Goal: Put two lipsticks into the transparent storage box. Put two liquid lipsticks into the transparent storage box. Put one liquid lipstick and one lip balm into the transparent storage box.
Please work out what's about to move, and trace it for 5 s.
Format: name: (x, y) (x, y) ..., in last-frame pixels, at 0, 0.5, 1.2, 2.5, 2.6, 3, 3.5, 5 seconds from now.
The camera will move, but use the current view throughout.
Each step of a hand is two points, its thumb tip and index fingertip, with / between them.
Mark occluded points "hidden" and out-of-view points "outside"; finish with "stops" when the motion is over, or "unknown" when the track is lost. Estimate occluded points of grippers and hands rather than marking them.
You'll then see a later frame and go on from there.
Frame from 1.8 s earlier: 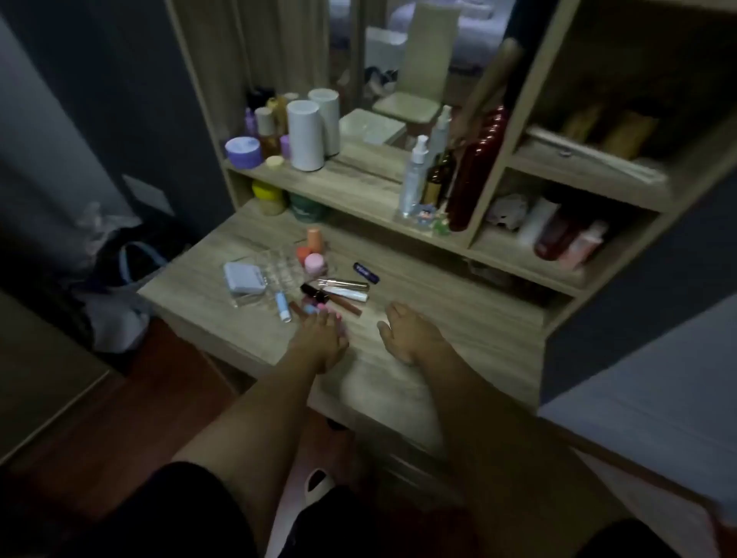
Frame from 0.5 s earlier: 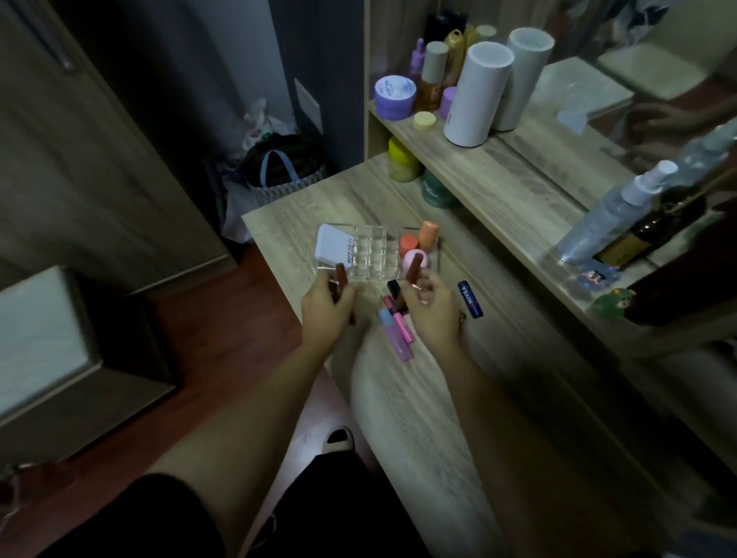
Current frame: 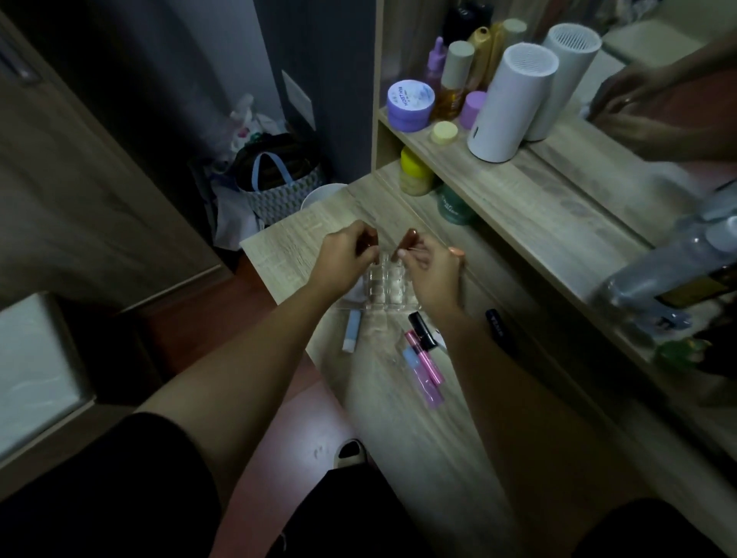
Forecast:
purple liquid lipstick with blue cap: (421, 376) (421, 376) (421, 376) (385, 292) (376, 266) stops
liquid lipstick with ornate silver cap: (455, 327) (455, 327) (455, 327) (446, 268) (437, 253) (421, 246) (418, 249) (415, 247)
pink liquid lipstick: (424, 358) (424, 358) (424, 358) (424, 358) (424, 358) (424, 358) (424, 358) (408, 388)
white lip balm squeeze tube: (439, 339) (439, 339) (439, 339) (439, 339) (439, 339) (439, 339) (439, 339) (460, 376)
left hand: (374, 247)/(370, 236) (376, 255)/(372, 243) (387, 301)/(383, 288) (386, 285)/(368, 262) (380, 268)/(365, 248) (380, 271)/(373, 259) (381, 275)/(370, 258) (420, 376)/(406, 362)
right hand: (403, 254)/(403, 244) (397, 267)/(399, 250) (447, 291)/(444, 277) (436, 276)/(445, 261) (429, 263)/(440, 249) (416, 260)/(419, 245) (416, 265)/(419, 247) (465, 374)/(461, 357)

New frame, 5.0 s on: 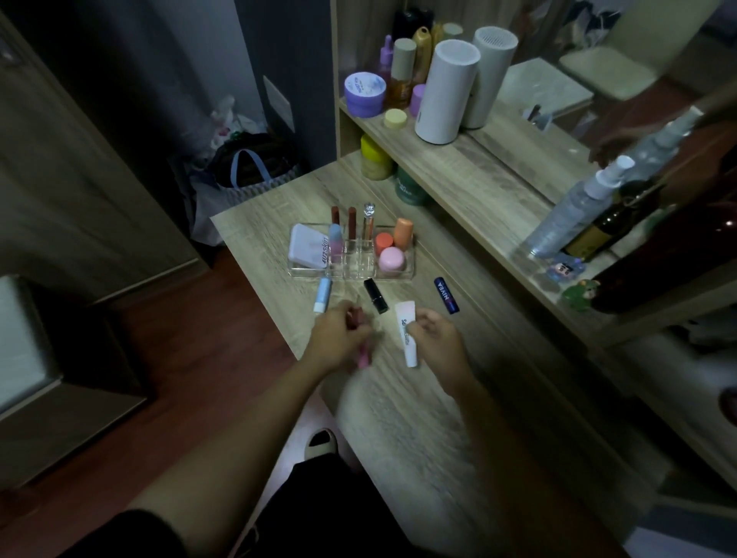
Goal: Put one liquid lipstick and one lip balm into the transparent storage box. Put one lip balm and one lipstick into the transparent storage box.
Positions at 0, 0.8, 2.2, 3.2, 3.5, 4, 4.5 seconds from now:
pink liquid lipstick: (362, 345) (349, 231) (352, 237) stops
white lip balm squeeze tube: (408, 333) (373, 238) (366, 236) stops
light blue lip balm stick: (322, 295) (322, 295) (328, 295) (328, 246) (331, 256) stops
dark blue lip balm stick: (446, 295) (446, 295) (433, 298) (351, 249) (349, 246) (350, 253) (350, 253)
left hand: (369, 328)/(358, 317) (353, 230)/(351, 219) (335, 305)/(322, 300) (333, 253)/(326, 248) (332, 257)/(328, 259) (327, 278)/(323, 269) (350, 309)/(327, 284)
right hand: (409, 326)/(407, 313) (381, 240)/(377, 230) (432, 306)/(437, 295) (350, 262)/(356, 246) (351, 261)/(358, 247) (375, 284)/(382, 268) (370, 295)/(374, 280)

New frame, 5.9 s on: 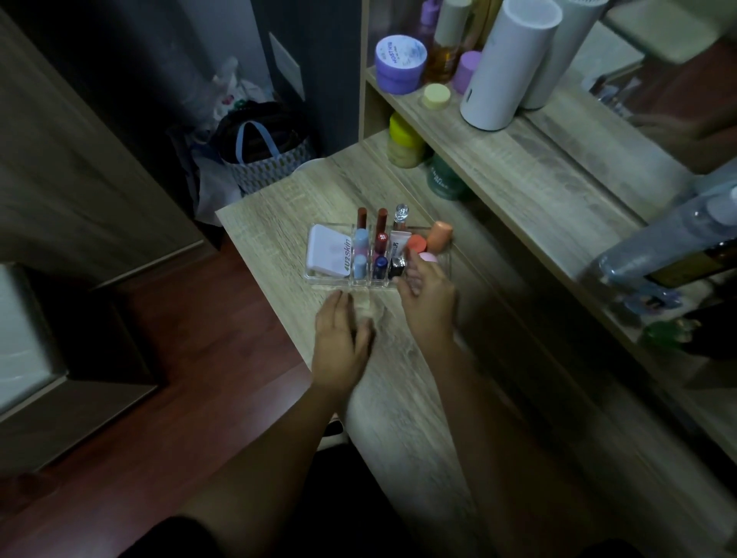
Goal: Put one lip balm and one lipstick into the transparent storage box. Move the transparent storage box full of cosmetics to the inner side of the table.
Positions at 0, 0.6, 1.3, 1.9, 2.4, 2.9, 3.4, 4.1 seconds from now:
black lipstick: (397, 267) (584, 468) stops
transparent cosmetics storage box: (377, 257) (377, 259) (384, 272) (448, 357) (535, 420) (552, 418) (561, 415) (564, 416)
left hand: (361, 319)/(341, 295) (349, 288)/(320, 246) (352, 296)/(323, 245) (410, 378)/(398, 315) (487, 425)/(489, 352) (499, 411)/(519, 355) (511, 404)/(525, 344) (511, 409)/(524, 350)
right hand: (401, 279)/(415, 250) (403, 294)/(447, 244) (411, 308)/(451, 271) (469, 411)/(527, 379) (553, 484)/(602, 475) (564, 482)/(595, 481) (572, 480)/(625, 482) (576, 480)/(627, 483)

